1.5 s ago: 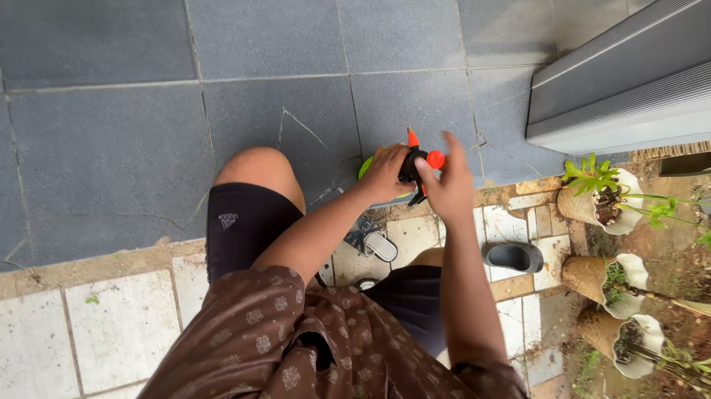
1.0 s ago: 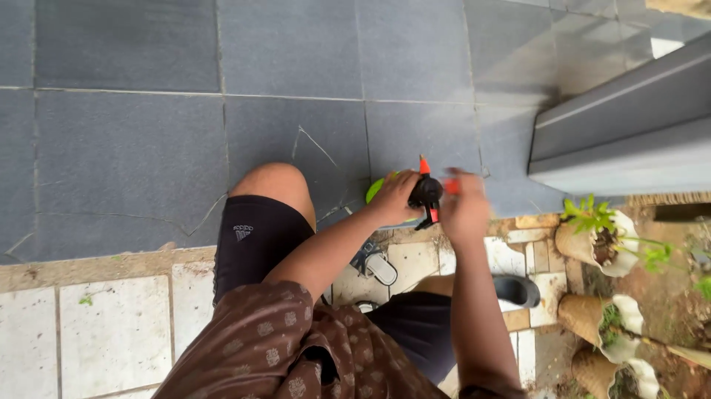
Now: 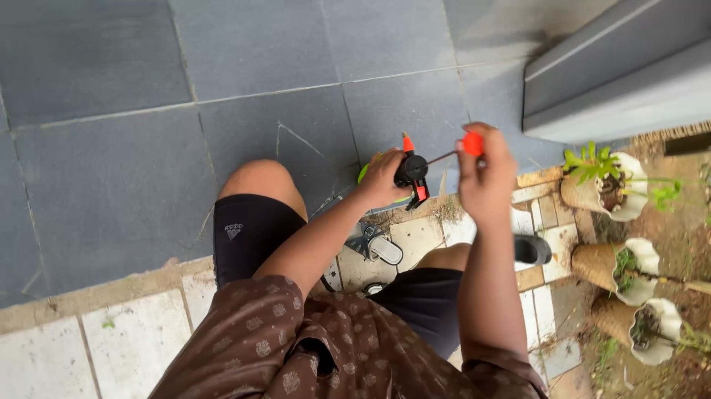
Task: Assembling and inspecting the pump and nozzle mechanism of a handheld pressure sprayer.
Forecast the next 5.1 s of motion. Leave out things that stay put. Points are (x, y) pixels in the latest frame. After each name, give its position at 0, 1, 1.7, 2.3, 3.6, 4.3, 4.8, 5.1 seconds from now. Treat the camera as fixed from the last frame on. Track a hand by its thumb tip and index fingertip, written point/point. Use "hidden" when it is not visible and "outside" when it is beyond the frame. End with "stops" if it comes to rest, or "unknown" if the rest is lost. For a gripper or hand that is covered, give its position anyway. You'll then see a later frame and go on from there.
black and orange sprayer pump head: (413, 170) (489, 104) outside outside outside outside outside outside
white plastic pump cylinder: hidden (512, 173) outside outside hidden hidden hidden hidden
left hand: (411, 190)/(408, 159) (502, 115)/(484, 102) outside outside outside outside outside outside
right hand: (461, 142)/(467, 129) (589, 208)/(603, 192) outside unknown

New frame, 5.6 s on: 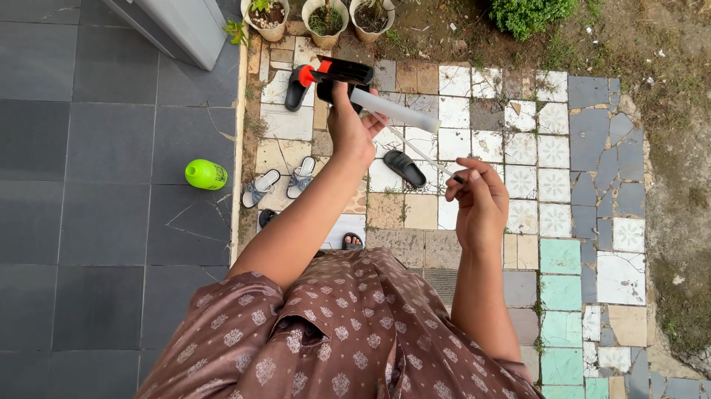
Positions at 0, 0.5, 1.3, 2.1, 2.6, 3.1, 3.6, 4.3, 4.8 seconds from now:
black and orange sprayer pump head: (341, 82) (337, 73) (369, 89) (386, 98) (384, 83) (382, 93) (378, 90) (443, 115) (469, 125)
white plastic pump cylinder: (396, 110) (396, 102) (420, 126) (414, 110) (426, 129) (420, 116) (410, 113) (380, 148) (408, 137)
left hand: (342, 81)/(367, 89) (336, 70)/(357, 77) (367, 90)/(384, 99) (361, 81)/(404, 97) (379, 82)/(402, 98) (368, 77)/(399, 99) (362, 74)/(396, 95) (447, 126)/(434, 110) (466, 143)/(460, 129)
right hand: (471, 175)/(464, 160) (465, 184)/(466, 175) (457, 195)/(466, 187) (515, 189)/(511, 183) (507, 184)/(509, 180) (482, 183)/(482, 178) (479, 185)/(476, 180) (496, 120)/(508, 97) (630, 55)/(635, 53)

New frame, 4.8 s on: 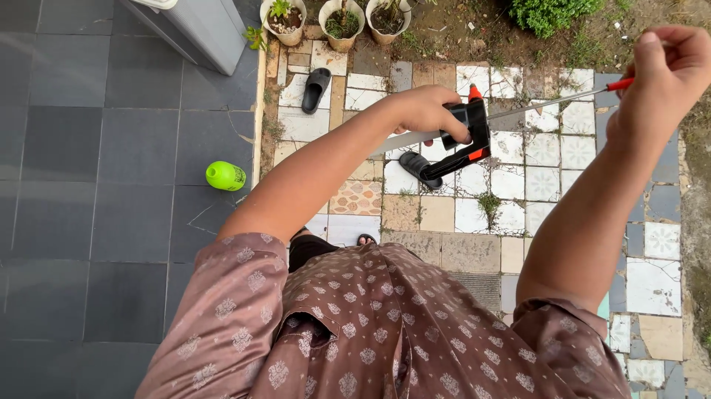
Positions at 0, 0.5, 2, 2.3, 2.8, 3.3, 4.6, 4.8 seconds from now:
black and orange sprayer pump head: (468, 125) (498, 107) (491, 107) (484, 112) (475, 115) (459, 115) (311, 109) (275, 89)
white plastic pump cylinder: (405, 140) (425, 146) (419, 142) (415, 144) (409, 146) (401, 148) (307, 139) (295, 138)
left hand: (463, 143)/(459, 130) (496, 125)/(478, 116) (488, 124)/(475, 115) (482, 129)/(466, 118) (471, 134)/(464, 122) (459, 131)/(448, 122) (324, 131)/(306, 101) (278, 96)/(283, 84)
right hand: (635, 43)/(640, 41) (529, 49)/(521, 49) (538, 40)/(530, 43) (565, 36)/(560, 38) (537, 45)/(532, 44) (474, 82)/(467, 71) (360, 114)/(359, 105) (319, 125)/(314, 126)

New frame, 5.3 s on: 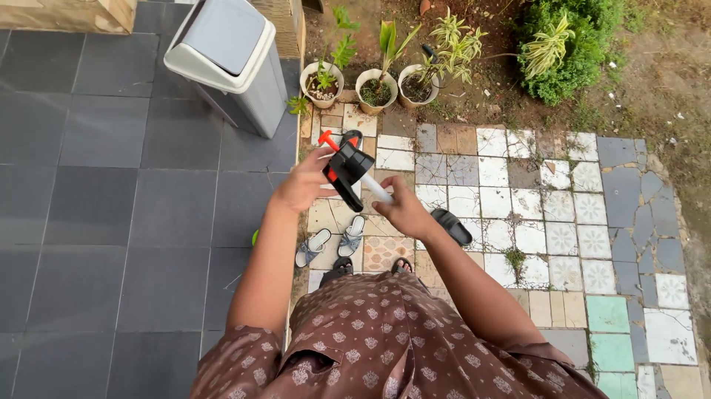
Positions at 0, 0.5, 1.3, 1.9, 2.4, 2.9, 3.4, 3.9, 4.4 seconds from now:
black and orange sprayer pump head: (349, 165) (369, 192) (334, 161) (333, 182) (338, 180) (341, 177) (344, 178) (348, 177) (338, 172)
white plastic pump cylinder: (378, 191) (395, 227) (378, 176) (381, 179) (384, 185) (389, 179) (390, 181) (394, 178) (410, 176)
left hand: (332, 176)/(343, 154) (354, 163)/(361, 164) (303, 134)/(309, 148) (307, 165)/(313, 172) (312, 163)/(317, 171) (313, 162)/(319, 171) (317, 162)/(322, 171) (318, 161)/(323, 172) (311, 158)/(317, 166)
right hand: (373, 206)/(378, 192) (383, 242)/(372, 245) (399, 178)/(396, 194) (405, 186)/(407, 176) (410, 187)/(409, 187) (409, 191)/(417, 174) (418, 183)/(423, 164) (420, 179)/(413, 173) (468, 185)/(461, 184)

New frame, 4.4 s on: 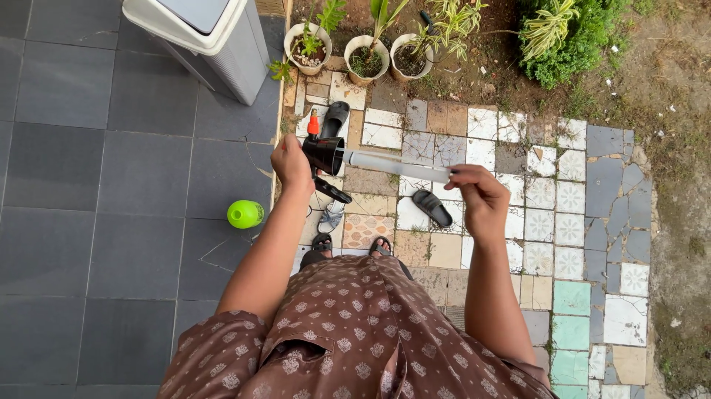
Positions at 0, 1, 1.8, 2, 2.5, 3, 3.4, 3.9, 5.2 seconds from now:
black and orange sprayer pump head: (323, 156) (297, 136) (333, 147) (332, 149) (343, 159) (346, 160) (348, 163) (354, 158) (378, 171)
white plastic pump cylinder: (400, 168) (549, 174) (475, 191) (469, 198) (446, 210) (439, 215) (439, 220) (441, 222) (458, 193)
left hand: (294, 139)/(300, 149) (259, 117)/(266, 132) (292, 117)/(299, 134) (290, 116)/(297, 134) (307, 124)/(312, 140) (318, 124)/(320, 140) (321, 126)/(322, 143) (331, 122)/(331, 139) (360, 155)/(377, 157)
right hand: (460, 183)/(453, 182) (540, 191)/(551, 182) (427, 192)/(434, 178) (423, 199)/(431, 191) (425, 226)/(435, 217) (416, 237)/(429, 226) (416, 241)/(429, 230) (431, 222)/(432, 221) (422, 196)/(418, 174)

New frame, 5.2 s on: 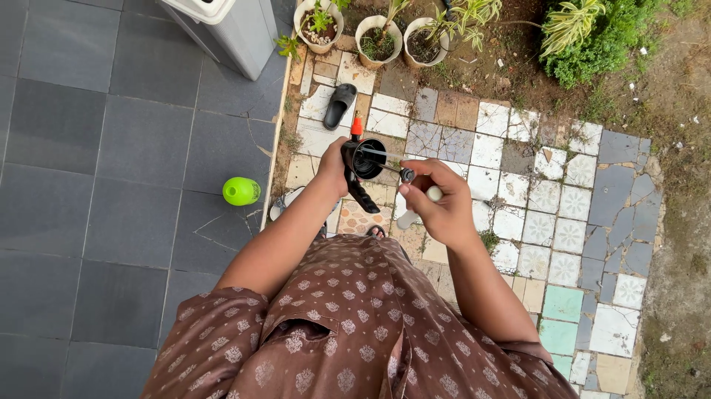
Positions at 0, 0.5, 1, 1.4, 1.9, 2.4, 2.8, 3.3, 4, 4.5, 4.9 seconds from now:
black and orange sprayer pump head: (363, 160) (395, 169) (443, 121) (427, 105) (369, 99) (364, 76) (358, 60) (356, 66) stops
white plastic pump cylinder: (419, 207) (458, 181) (507, 125) (485, 57) (405, 24) (337, 26) (301, 62) stops
left hand: (349, 139)/(365, 143) (373, 149)/(387, 158) (426, 126)/(401, 102) (436, 101)/(430, 96) (354, 87)/(361, 91) (348, 68)/(356, 73) (343, 47)/(348, 55) (344, 54)/(348, 63) stops
right hand: (401, 192)/(400, 169) (446, 170)/(449, 166) (477, 130)/(478, 124) (455, 75)/(452, 70) (427, 39)/(429, 37) (350, 36)/(352, 41) (400, 64)/(402, 64) (402, 66)/(403, 66) (419, 69)/(418, 70) (414, 67)/(418, 69) (392, 67)/(391, 66)

